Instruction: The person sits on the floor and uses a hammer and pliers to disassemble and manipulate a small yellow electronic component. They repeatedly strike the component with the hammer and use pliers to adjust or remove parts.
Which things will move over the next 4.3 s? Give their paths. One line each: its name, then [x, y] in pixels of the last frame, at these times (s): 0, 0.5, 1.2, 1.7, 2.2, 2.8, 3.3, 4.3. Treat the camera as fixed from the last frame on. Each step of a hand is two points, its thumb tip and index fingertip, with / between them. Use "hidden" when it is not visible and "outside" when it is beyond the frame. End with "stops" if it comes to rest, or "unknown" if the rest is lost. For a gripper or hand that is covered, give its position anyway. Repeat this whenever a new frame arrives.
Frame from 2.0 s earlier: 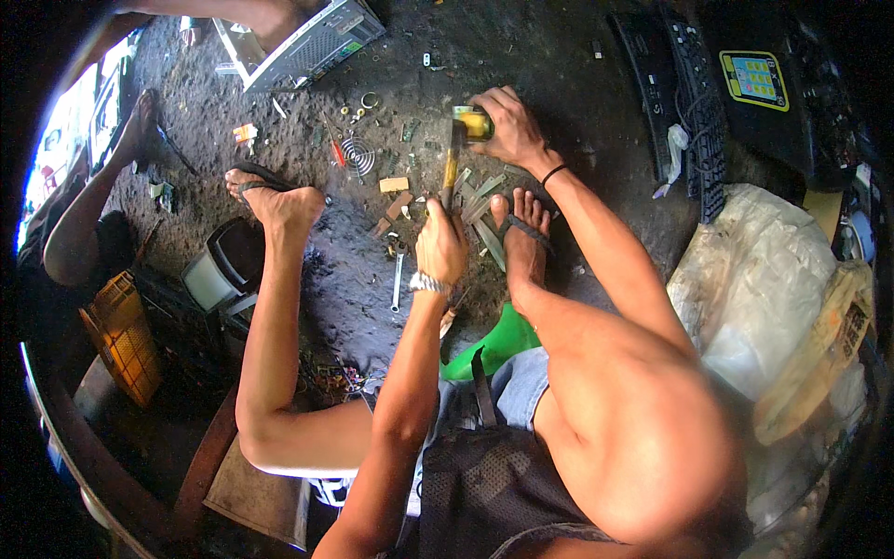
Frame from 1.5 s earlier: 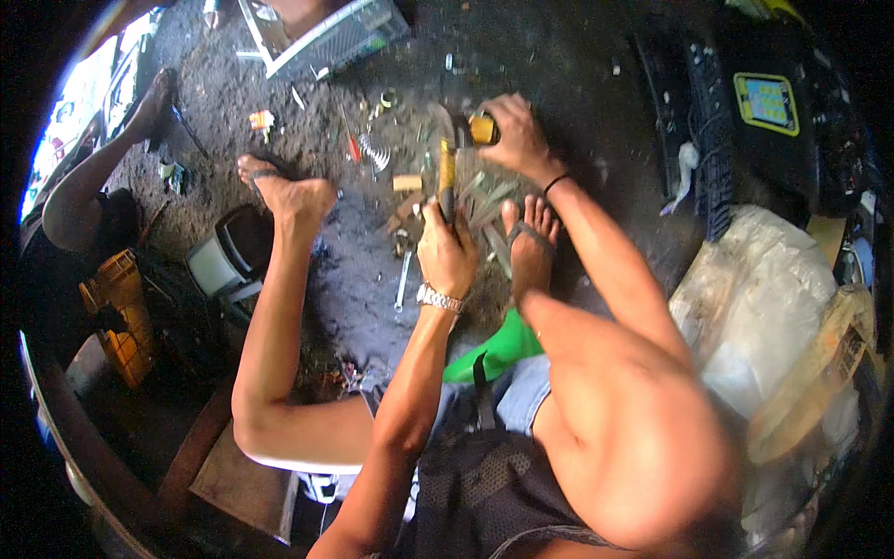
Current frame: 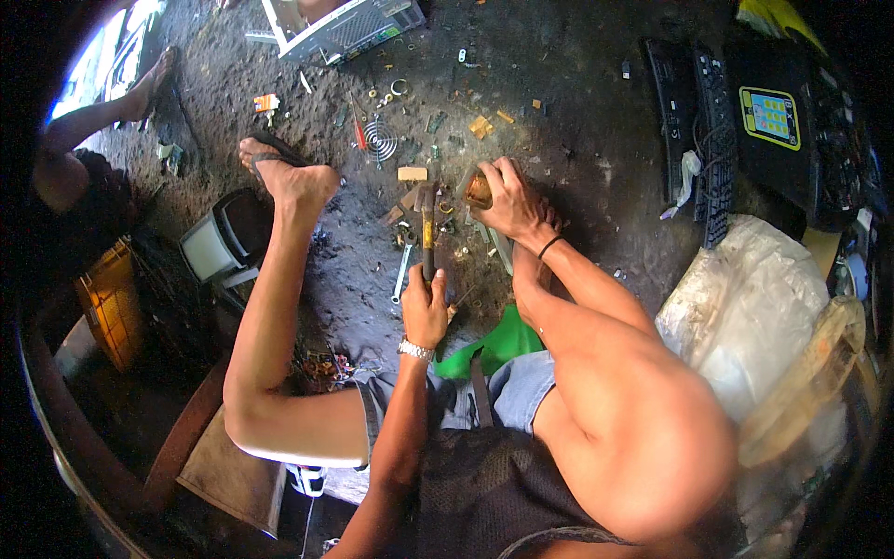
claw hammer with yellow and black handle: [427, 235] [444, 193] [433, 170] [415, 190] [459, 218] [410, 244] [472, 190] [407, 201]
small yellow transformer with copper coil: [478, 187] [502, 133] [500, 135] [522, 145] [520, 141] [509, 142] [497, 136] [493, 142]
left hand: [439, 270]/[431, 271] [464, 221]/[448, 207] [460, 220]/[441, 202] [445, 230]/[433, 229] [465, 259]/[456, 249] [474, 240]/[462, 232] [470, 233]/[457, 217] [463, 228]/[442, 216]
right hand: [476, 203]/[481, 160] [498, 153]/[501, 114] [497, 153]/[501, 116] [494, 150]/[529, 146] [531, 144]/[505, 116] [512, 148]/[504, 120] [500, 155]/[499, 121] [492, 157]/[493, 120]

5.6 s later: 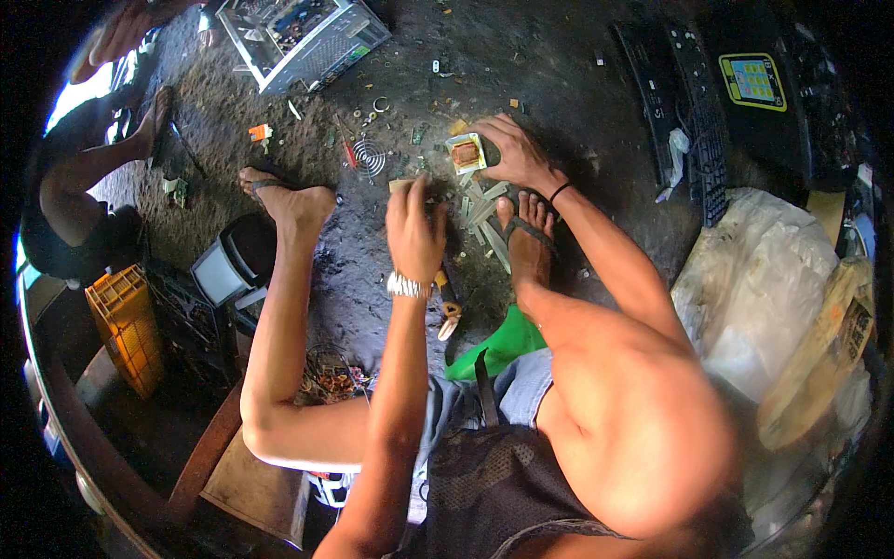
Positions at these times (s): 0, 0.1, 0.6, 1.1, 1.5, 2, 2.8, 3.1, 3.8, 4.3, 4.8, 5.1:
claw hammer with yellow and black handle: [441, 279] [441, 279] [441, 279] [419, 232] [411, 234] stops
small yellow transformer with copper coil: [465, 152] [463, 153] [464, 151] [483, 159] [482, 161] [487, 185] [477, 152] stops
screwdriver with wooden handle: [448, 328] [448, 328] [448, 328] [448, 328] [448, 328] [448, 328] hidden hidden [458, 319] [464, 268] [438, 281] [457, 288]
left hand: [441, 210]/[422, 179] [454, 185]/[446, 147] [467, 178]/[458, 148] [444, 267]/[419, 251] [474, 197]/[446, 168] [490, 210]/[477, 167] [466, 299]/[447, 287] [470, 300]/[456, 286] [456, 289]/[441, 280] [472, 267]/[459, 256] [450, 260]/[439, 244] [471, 270]/[461, 260]
right hand: [479, 172]/[470, 128] [472, 173]/[465, 128] [487, 165]/[467, 136] [510, 170]/[495, 148] [488, 178]/[492, 158] [510, 194]/[485, 163] [539, 178]/[541, 162] [537, 190]/[546, 165] [507, 136]/[524, 127] [520, 204]/[528, 178] [620, 205]/[632, 183] [496, 141]/[476, 106]

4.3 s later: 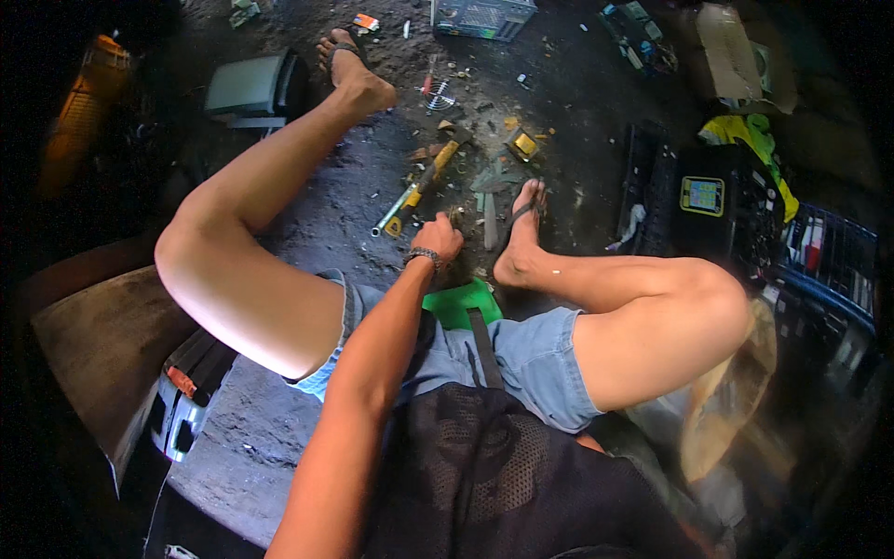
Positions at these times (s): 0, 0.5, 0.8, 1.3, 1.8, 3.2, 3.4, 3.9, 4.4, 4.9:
small yellow transformer with copper coil: [524, 144] [524, 144] [524, 144] [507, 155] [504, 157] [491, 158] stops
screwdriver with wooden handle: [455, 221] [457, 201] [461, 222] hidden hidden [427, 278] stops
left hand: [448, 233]/[434, 224] [453, 205]/[444, 192] [460, 225]/[451, 216] [454, 221]/[451, 210] [461, 201]/[459, 189] [471, 149]/[472, 138] [478, 151]/[478, 141] [474, 135]/[475, 133] [493, 171]/[502, 156] [475, 153]/[476, 148]
right hand: [517, 197]/[521, 189] [586, 230]/[595, 223] [530, 143]/[529, 116] [505, 160]/[498, 145] [505, 159]/[501, 141] [497, 151]/[491, 143] stops

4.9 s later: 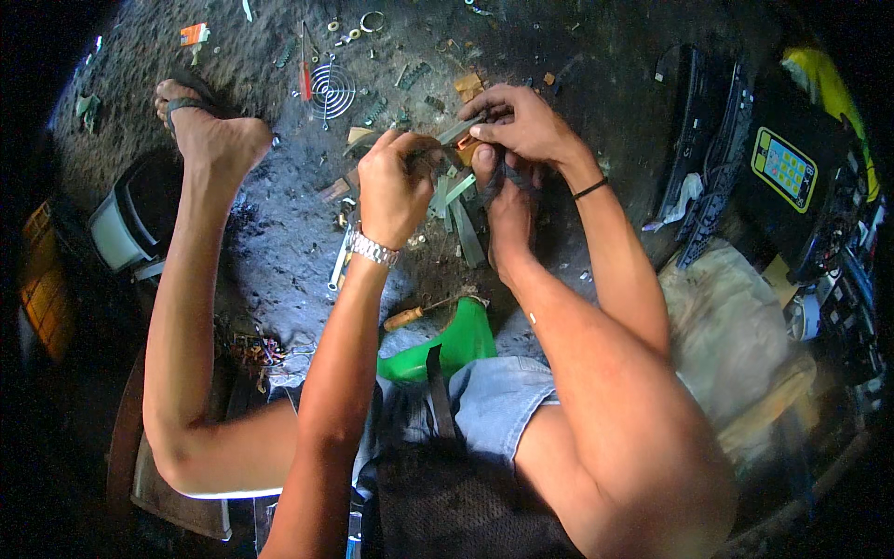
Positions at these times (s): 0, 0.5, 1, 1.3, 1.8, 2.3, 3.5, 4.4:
claw hammer with yellow and black handle: [351, 238] [351, 238] [351, 238] [351, 238] [351, 238] [351, 238] [389, 213] [393, 139]
left hand: [430, 155]/[430, 144] [444, 127]/[438, 121] [467, 137]/[452, 122] [460, 199]/[461, 171] [425, 224]/[418, 225] [422, 195]/[415, 195] [403, 239]/[387, 209] [401, 218]/[402, 120]
right hand: [470, 133]/[461, 116] [477, 126]/[465, 110] [479, 136]/[470, 114] [477, 136]/[470, 122] [468, 140]/[465, 123] [490, 131]/[488, 107] [468, 103]/[465, 93] [463, 125]/[463, 105]

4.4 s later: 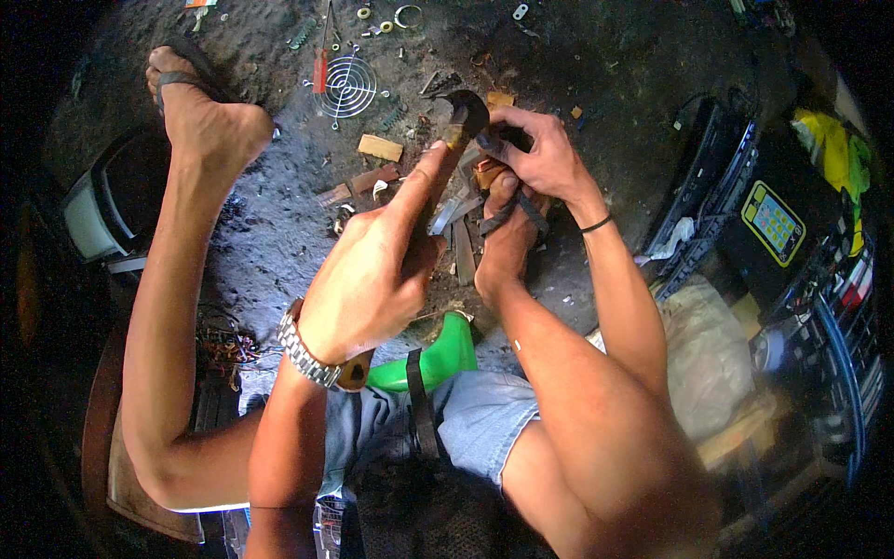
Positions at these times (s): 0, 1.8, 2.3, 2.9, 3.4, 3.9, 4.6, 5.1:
claw hammer with yellow and black handle: [436, 175] [415, 211] [436, 217] [444, 236] [380, 214] [406, 235] [412, 223] [384, 215]
left hand: [420, 250]/[436, 142] [409, 221]/[397, 132] [423, 258]/[410, 167] [438, 232]/[426, 148] [384, 220]/[361, 148] [413, 232]/[386, 158] [413, 230]/[412, 171] [385, 217]/[377, 151]
right hand: [482, 144]/[485, 122] [479, 155]/[474, 131] [468, 155]/[470, 132] [479, 156]/[475, 129] [536, 139]/[538, 106] [469, 183]/[499, 149] stops

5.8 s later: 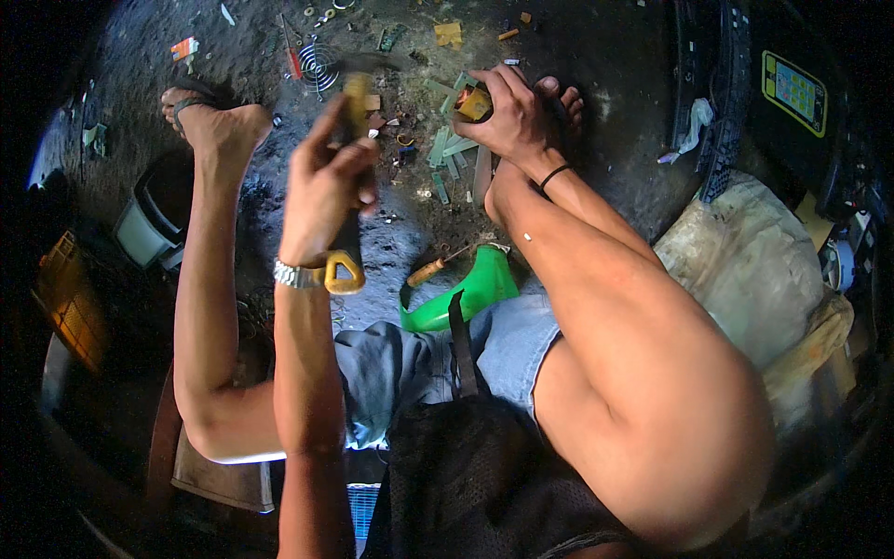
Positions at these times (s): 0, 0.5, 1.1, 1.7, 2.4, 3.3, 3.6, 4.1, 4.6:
claw hammer with yellow and black handle: [353, 147] [318, 137] [404, 182] [389, 226] [375, 270] stops
small yellow transformer with copper coil: [474, 103] [473, 102] [470, 99] [489, 245] [510, 549] [559, 449] [514, 419] [471, 396] [476, 362]
left hand: [373, 140]/[351, 101] [340, 129]/[319, 89] [420, 191]/[393, 138] [402, 215]/[436, 205] [461, 491]/[531, 422] [526, 458]/[532, 460] [488, 437]/[494, 447] [450, 410]/[454, 432] [467, 387]/[483, 403]
right hand: [460, 120]/[473, 76] [458, 116]/[472, 74] [459, 117]/[469, 67] [528, 272]/[503, 239] outside [604, 430]/[565, 404] [547, 378]/[515, 364] [483, 347]/[464, 347] [497, 311]/[466, 316]

